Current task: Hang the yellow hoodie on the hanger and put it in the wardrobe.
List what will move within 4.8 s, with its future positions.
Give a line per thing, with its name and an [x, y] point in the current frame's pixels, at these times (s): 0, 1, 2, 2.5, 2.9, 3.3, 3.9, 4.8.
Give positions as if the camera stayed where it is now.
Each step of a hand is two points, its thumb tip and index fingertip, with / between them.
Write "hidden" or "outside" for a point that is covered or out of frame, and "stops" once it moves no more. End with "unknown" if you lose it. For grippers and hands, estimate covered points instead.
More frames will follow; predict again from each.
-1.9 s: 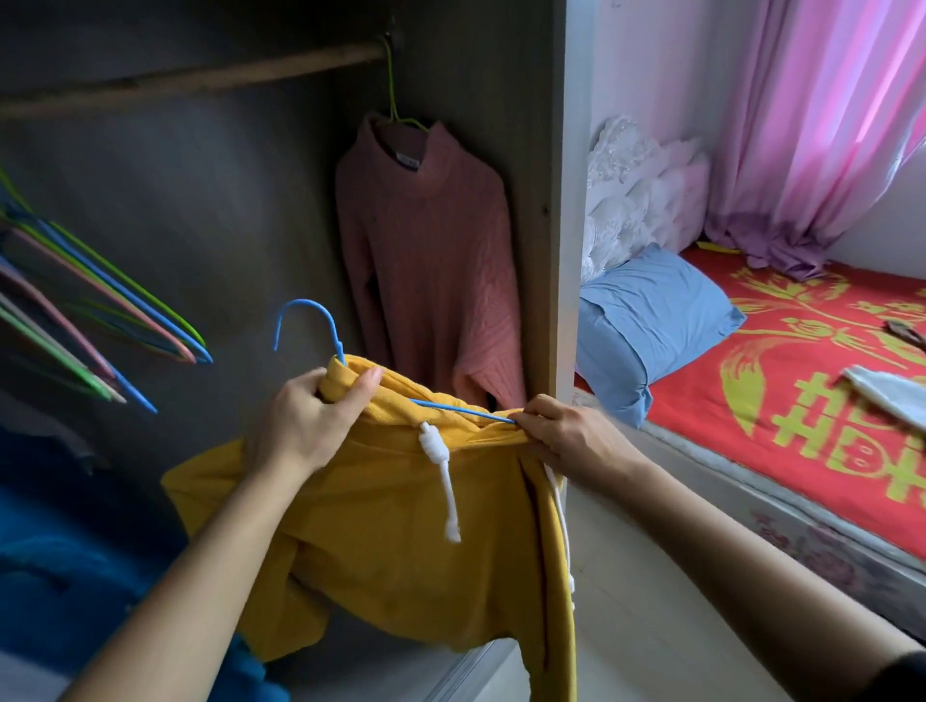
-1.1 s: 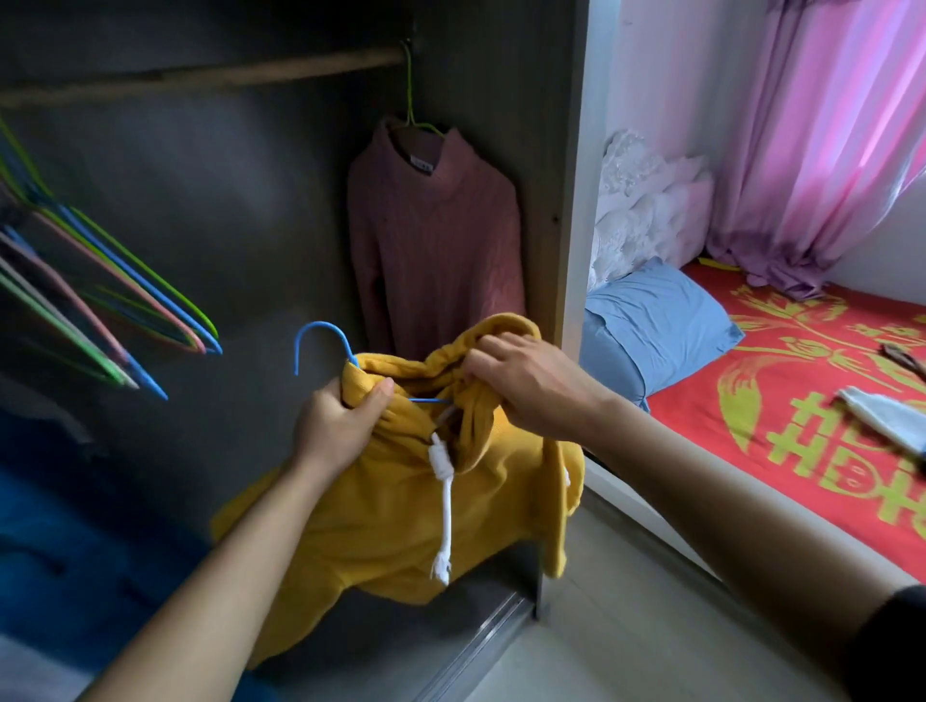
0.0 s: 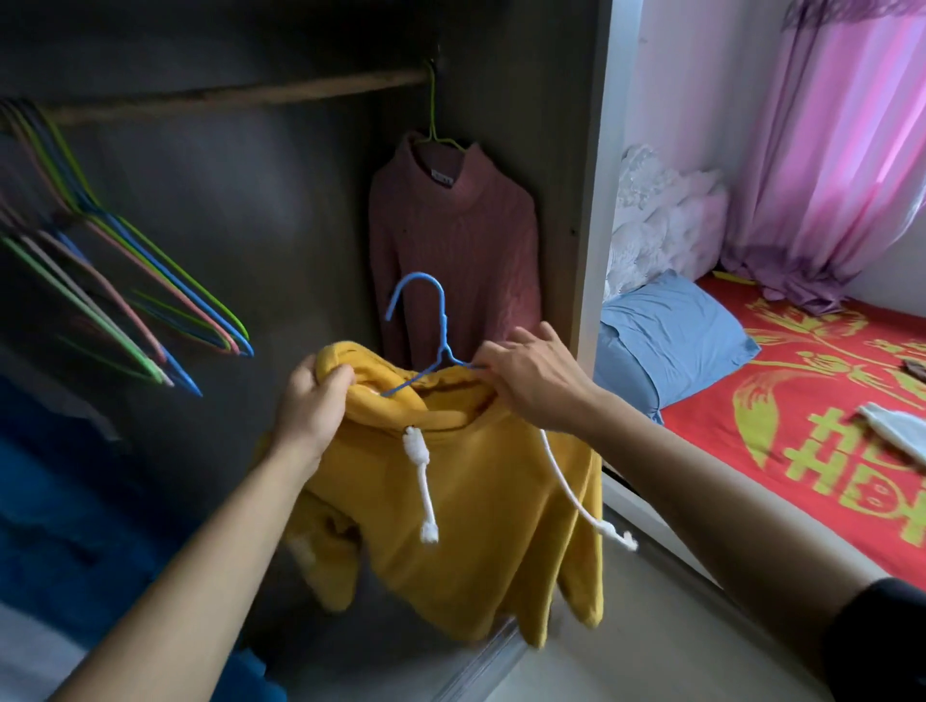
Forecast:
yellow hoodie: [456, 499] [482, 525] [426, 530] [393, 530] [398, 497] [414, 443] [424, 302] [446, 291]
blue hanger: [444, 355] [475, 373] [426, 402] [401, 358] [411, 342] [418, 279] [397, 115] [415, 131]
left hand: [347, 370]/[351, 374] [442, 417]/[445, 408] [379, 357]/[380, 371] [323, 352]/[331, 338] [330, 385]/[335, 376] [323, 324]/[333, 303] [341, 195]/[333, 176] [394, 240]/[396, 234]
right hand: [478, 365]/[481, 366] [482, 388]/[492, 407] [439, 402]/[442, 405] [408, 369]/[407, 366] [412, 349]/[415, 352] [417, 297]/[418, 297] [409, 122]/[405, 129] [434, 161]/[433, 138]

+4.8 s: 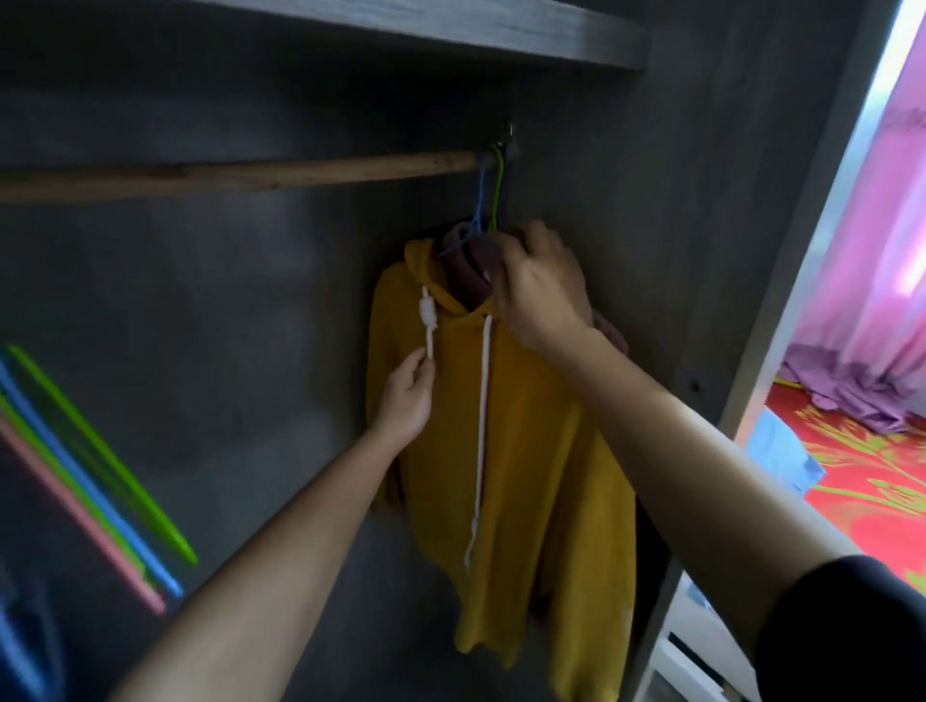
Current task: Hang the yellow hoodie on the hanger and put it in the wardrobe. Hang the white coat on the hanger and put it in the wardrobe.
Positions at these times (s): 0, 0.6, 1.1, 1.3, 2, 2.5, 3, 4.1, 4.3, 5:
left hand: [429, 358]/[431, 346] outside/[511, 681] unknown
right hand: [500, 269]/[498, 239] outside unknown

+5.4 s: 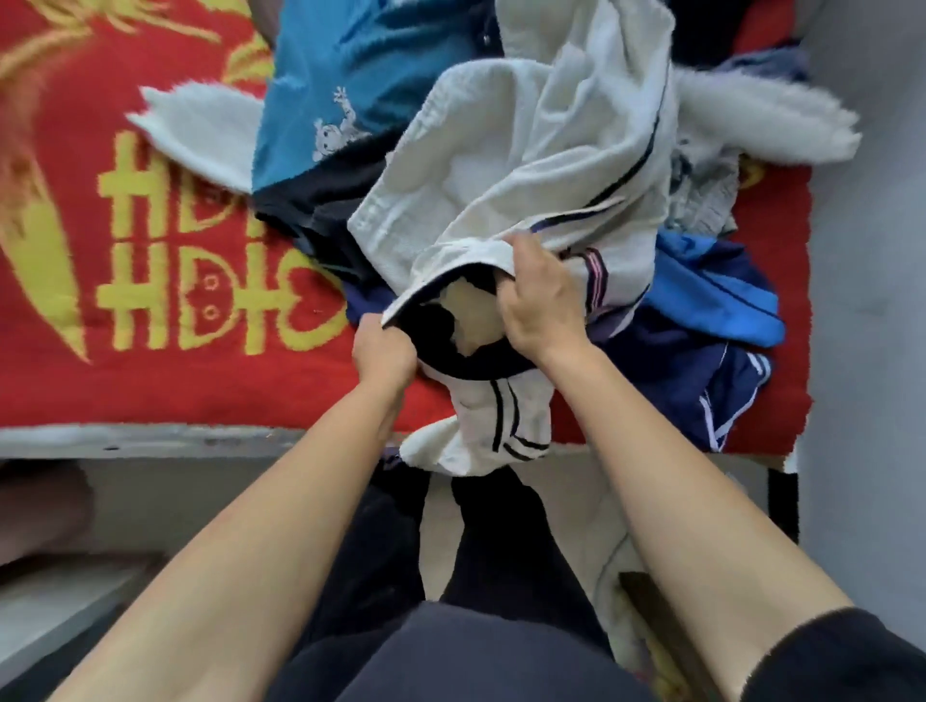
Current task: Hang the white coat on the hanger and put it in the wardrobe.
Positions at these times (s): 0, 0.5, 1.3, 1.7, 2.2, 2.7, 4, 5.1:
white coat with navy collar: [521, 217] outside outside hidden hidden hidden hidden outside
left hand: [388, 338]/[393, 334] outside outside unknown
right hand: [513, 273]/[505, 243] outside unknown

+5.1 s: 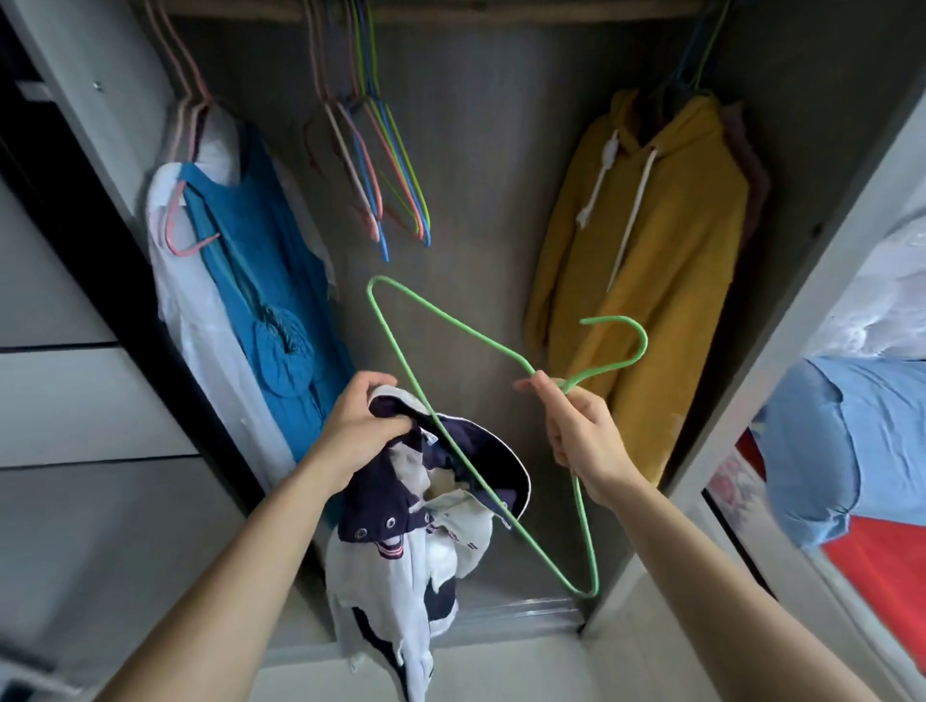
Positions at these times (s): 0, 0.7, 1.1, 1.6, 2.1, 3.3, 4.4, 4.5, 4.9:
white coat with navy collar: [405, 536] [488, 650] [478, 644] [443, 567] [457, 538] [479, 524] [522, 596] [516, 583] [489, 542]
light green hanger: [514, 398] [800, 561] [608, 560] [553, 484] [542, 490] [558, 495] [661, 392] [639, 399] [564, 373]
left hand: [409, 422]/[398, 385] [413, 461]/[430, 434] [447, 443]/[459, 434] [459, 431]/[438, 423] [394, 410]/[391, 432] [443, 434]/[446, 417] [594, 368]/[543, 414] [575, 364]/[527, 411] [491, 335]/[469, 381]
right hand: [538, 370]/[516, 387] [781, 523]/[766, 557] [581, 527]/[595, 575] [569, 434]/[539, 468] [551, 449]/[546, 480] [562, 440]/[563, 494] [664, 390]/[663, 443] [661, 407]/[646, 432] [618, 477]/[725, 464]

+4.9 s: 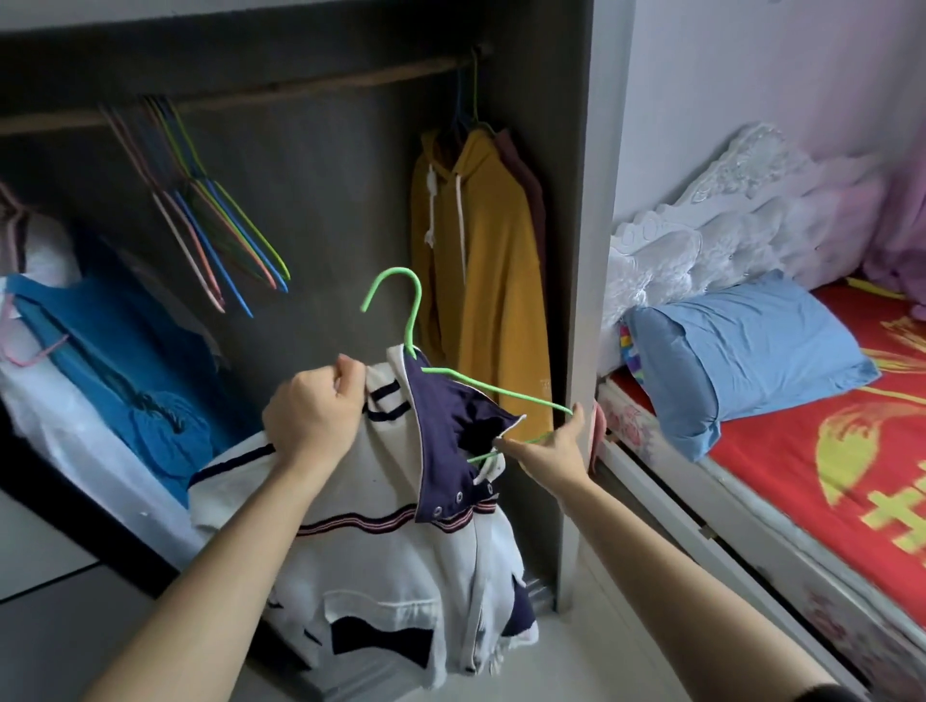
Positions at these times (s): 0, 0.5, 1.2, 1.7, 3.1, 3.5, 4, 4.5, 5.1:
white coat with navy collar: [391, 528] [373, 510] [379, 507] [408, 509] [421, 461] [421, 467] [431, 492] [449, 532] [430, 524]
light green hanger: [420, 369] [394, 345] [364, 369] [425, 390] [412, 281] [390, 297] [422, 364] [429, 398] [419, 354]
left hand: [336, 354]/[334, 398] [297, 341]/[313, 390] [273, 356]/[267, 407] [397, 397]/[345, 428] [264, 335]/[270, 386] [371, 316]/[361, 311] [434, 357]/[412, 386] [436, 388]/[417, 414] [430, 339]/[425, 378]
right hand: [489, 441]/[574, 405] [479, 396]/[496, 411] [539, 403]/[532, 402] [511, 379]/[508, 390] [481, 290]/[496, 294] [458, 307]/[467, 305] [515, 320]/[506, 332] [578, 320]/[562, 317] [465, 390]/[462, 376]

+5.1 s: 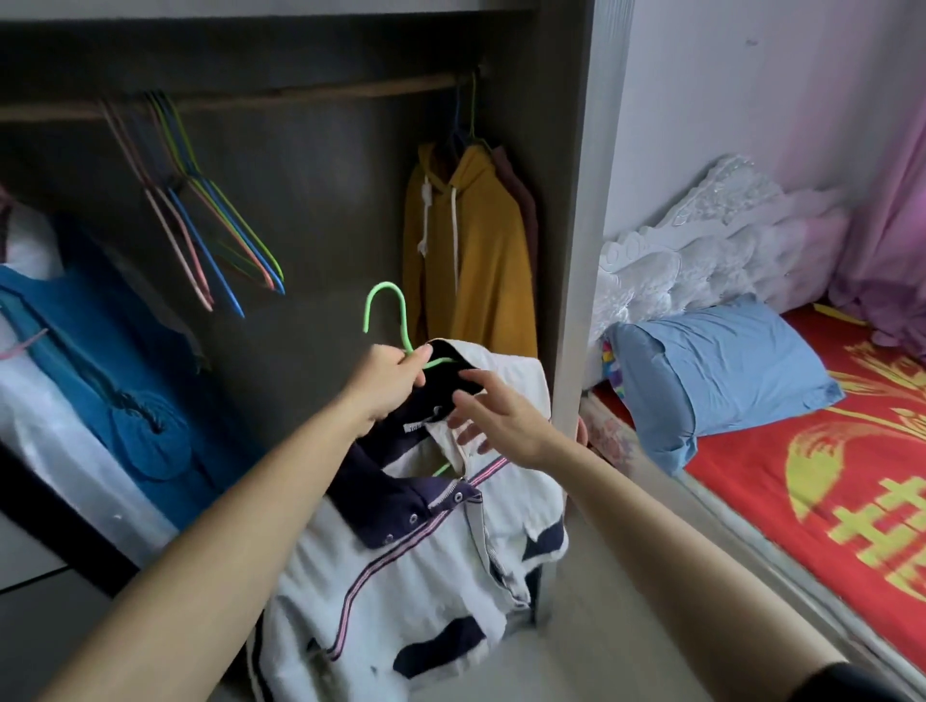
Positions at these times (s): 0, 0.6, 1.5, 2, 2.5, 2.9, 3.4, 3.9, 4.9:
white coat with navy collar: [420, 528] [408, 506] [416, 497] [355, 509] [374, 533] [389, 487] [468, 357] [451, 284] [436, 289]
light green hanger: [414, 359] [394, 336] [388, 340] [354, 349] [332, 365] [376, 317] [416, 208] [423, 130] [416, 143]
left hand: [425, 344]/[419, 383] [405, 324]/[392, 365] [395, 318]/[377, 362] [360, 330]/[345, 370] [342, 344]/[321, 387] [388, 291]/[370, 335] [423, 188]/[420, 221] [429, 125]/[427, 129] [408, 246]/[412, 238]
right hand: [459, 396]/[456, 382] [470, 347]/[466, 338] [444, 329]/[479, 352] [443, 359]/[438, 370] [430, 361]/[477, 342] [447, 339]/[447, 388] [459, 241]/[453, 246] [450, 162]/[447, 167] [470, 241]/[489, 221]

